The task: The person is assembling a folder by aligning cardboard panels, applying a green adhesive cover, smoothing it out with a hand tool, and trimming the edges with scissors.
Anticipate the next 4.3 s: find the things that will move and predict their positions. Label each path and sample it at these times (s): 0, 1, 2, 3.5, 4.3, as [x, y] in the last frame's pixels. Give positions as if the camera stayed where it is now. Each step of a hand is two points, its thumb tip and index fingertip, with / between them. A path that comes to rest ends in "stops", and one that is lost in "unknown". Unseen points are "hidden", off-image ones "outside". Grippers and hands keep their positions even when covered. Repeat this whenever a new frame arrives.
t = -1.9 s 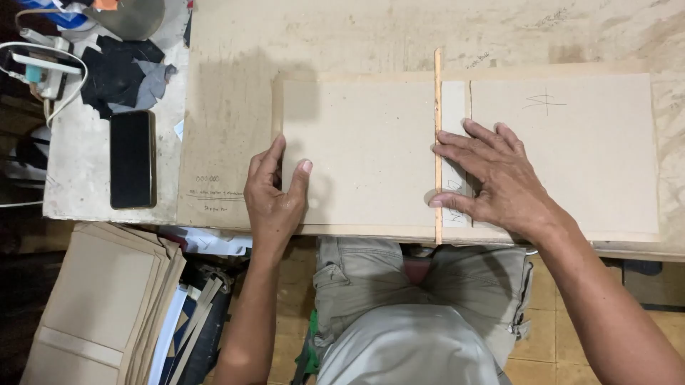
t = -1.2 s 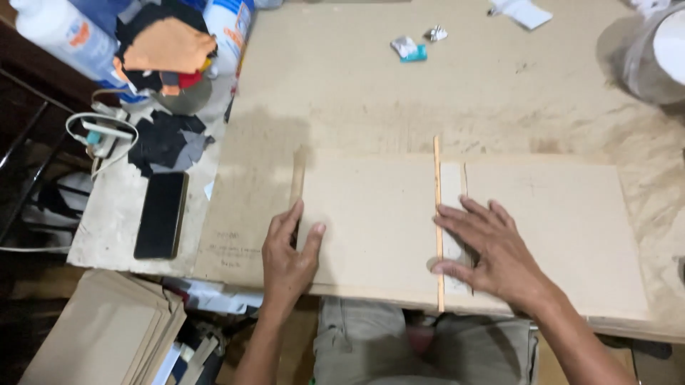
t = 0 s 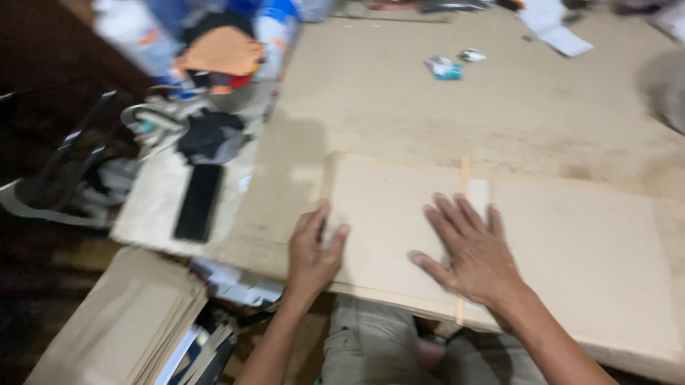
green-covered cardboard folder: [487, 248] [479, 250] [479, 241] [465, 290] [458, 242]
thin wooden stick: [462, 240] [468, 235] hidden hidden [567, 83]
left hand: [344, 230]/[326, 205] [366, 237]/[345, 199] [448, 210]/[449, 187] [332, 322]/[355, 300] [383, 207]/[376, 167]
right hand: [414, 262]/[427, 212] [468, 159]/[465, 159] [676, 152]/outside outside/[556, 343] outside

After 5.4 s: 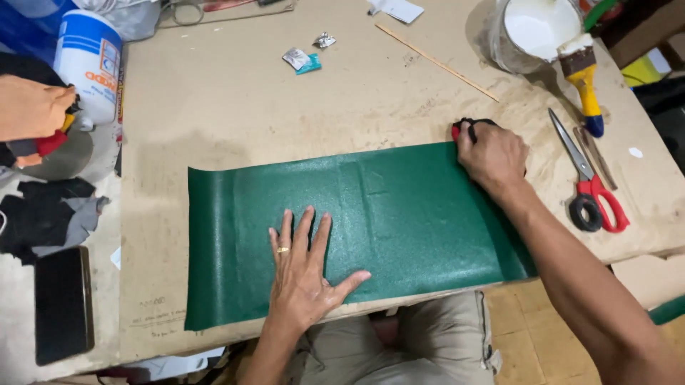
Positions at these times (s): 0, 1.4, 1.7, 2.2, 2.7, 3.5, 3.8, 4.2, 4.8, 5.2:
green-covered cardboard folder: [353, 230] [351, 237] [330, 242] [312, 243] [318, 240] [413, 227] [406, 231] [386, 238] [378, 221] [379, 225]
black, red and light blue cloth pad: [476, 137] [297, 204] [248, 162] [226, 155] [239, 237] [315, 288] [404, 243] [442, 214] [371, 167] [359, 185]
left hand: [369, 277]/[328, 218] [216, 325]/[191, 303] [211, 326]/[185, 302] [207, 326]/[181, 306] [192, 340]/[189, 301] [247, 320]/[258, 292] [294, 362]/[294, 341] [257, 335]/[243, 318] [329, 277]/[302, 233] [349, 291]/[295, 233]
right hand: [460, 127]/[476, 148] [253, 218]/[282, 223] [206, 177]/[233, 179] [182, 165]/[203, 162] [188, 266]/[214, 261] [280, 339]/[286, 329] [388, 245]/[384, 248] [431, 207]/[442, 236] [339, 165]/[358, 183] [325, 194]/[329, 196]

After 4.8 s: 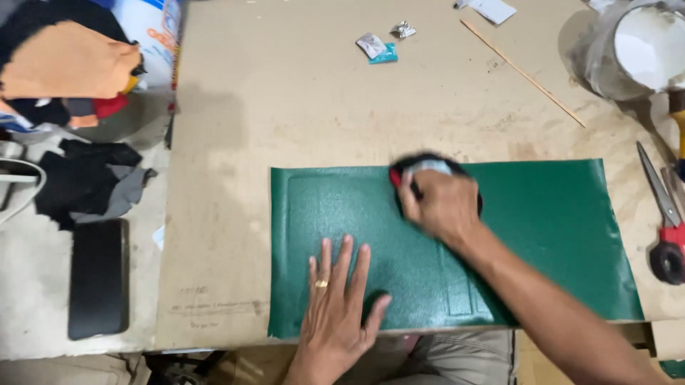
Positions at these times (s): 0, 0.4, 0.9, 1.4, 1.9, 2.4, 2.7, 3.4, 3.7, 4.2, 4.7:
green-covered cardboard folder: [449, 246] [447, 248] [445, 247] [434, 238] [437, 238] [437, 240] [436, 244] [454, 247] [453, 248] [448, 251] [447, 251]
black, red and light blue cloth pad: [432, 180] [414, 197] [496, 222] [512, 263] [594, 224] [489, 267] [599, 158] [426, 201] [359, 262] [331, 182] [393, 297]
left hand: [387, 299]/[366, 248] [408, 316]/[359, 248] [407, 316]/[361, 243] [401, 316]/[363, 245] [397, 314]/[358, 245] [401, 317]/[358, 243] [402, 316]/[357, 243] [290, 329]/[275, 299] [291, 332]/[275, 307] [286, 335]/[274, 305] [284, 343]/[261, 306]
right hand: [407, 176]/[424, 198] [384, 204]/[386, 206] [461, 220]/[477, 228] [491, 277]/[485, 262] [594, 212]/[596, 227] [467, 302]/[458, 288] [591, 149]/[593, 168] [399, 215]/[404, 209] [329, 296]/[327, 295] [292, 192]/[311, 198] [378, 335]/[370, 326]

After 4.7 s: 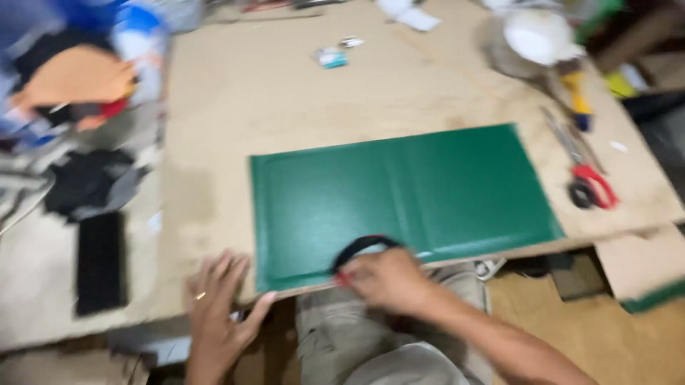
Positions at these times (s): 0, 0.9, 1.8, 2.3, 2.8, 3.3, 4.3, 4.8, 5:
green-covered cardboard folder: [400, 201] [380, 219] [359, 207] [360, 210] [365, 206] [364, 201] [369, 205] [384, 195] [374, 193]
black, red and light blue cloth pad: [366, 257] [651, 202] stops
flat brown wooden creasing tool: [586, 150] [593, 153] [495, 205] [460, 133] [405, 243] [400, 244] [343, 262] [318, 162] [291, 230]
left hand: [271, 297]/[248, 262] [215, 277]/[191, 258] [391, 261]/[396, 254] [395, 254]/[380, 224] [388, 266]/[332, 204] [386, 261]/[326, 198] [269, 291]/[232, 265] [255, 280]/[238, 254] [254, 283]/[236, 255]
right hand: [353, 279]/[346, 275] [626, 162]/[616, 173] [512, 216]/[498, 205] [473, 136]/[459, 126] [422, 262]/[400, 238] [415, 257]/[391, 245] [355, 265]/[337, 269] [320, 166]/[315, 165] [286, 243]/[302, 249]

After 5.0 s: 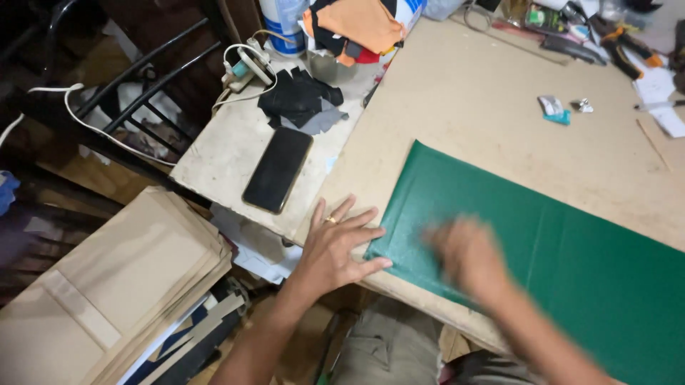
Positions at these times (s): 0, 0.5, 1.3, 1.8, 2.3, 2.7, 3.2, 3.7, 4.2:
flat brown wooden creasing tool: [433, 241] [429, 152] [413, 231] [411, 247] [477, 282] [537, 236] [523, 300] outside outside
left hand: [388, 266]/[384, 232] [389, 262]/[381, 233] [389, 262]/[377, 233] [392, 262]/[374, 228] [398, 266]/[389, 232] [396, 267]/[386, 231] [522, 298]/[544, 268] [557, 344]/[540, 266] [541, 338]/[544, 263]
right hand: [431, 251]/[438, 264] [438, 158]/[434, 154] [427, 235]/[404, 222] [403, 254]/[399, 241] [474, 271]/[462, 294] [547, 243]/[534, 241] [530, 320]/[530, 299] outside/[678, 381] outside

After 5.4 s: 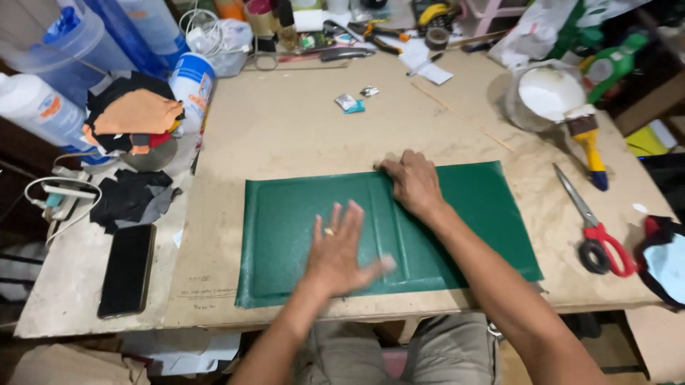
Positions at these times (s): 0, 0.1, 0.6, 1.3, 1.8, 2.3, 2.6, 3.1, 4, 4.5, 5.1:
green-covered cardboard folder: [387, 230] [391, 229] [385, 255] [390, 331] [375, 321] [364, 275] [362, 267] [362, 262] [364, 246] [361, 249] [361, 253]
flat brown wooden creasing tool: [383, 169] [390, 193] [576, 236] [583, 258] [583, 258] [572, 228] [457, 284] [442, 202] [402, 276] [395, 286] [374, 292]
left hand: [392, 269]/[361, 213] [375, 225]/[351, 188] [369, 221]/[352, 200] [257, 314]/[219, 287] [230, 274]/[208, 260] [297, 254]/[279, 227] [390, 340]/[386, 301] [378, 334]/[384, 299] [382, 310]/[362, 268] [380, 311]/[353, 262] [345, 314]/[307, 263]
right hand: [393, 172]/[382, 168] [405, 200]/[389, 195] [593, 237]/[610, 210] [521, 345]/[507, 324] [518, 329]/[514, 315] [574, 241]/[580, 222] [490, 308]/[451, 282] [460, 210]/[435, 196] [417, 292]/[396, 276] [414, 296]/[388, 283] [367, 281]/[393, 318]

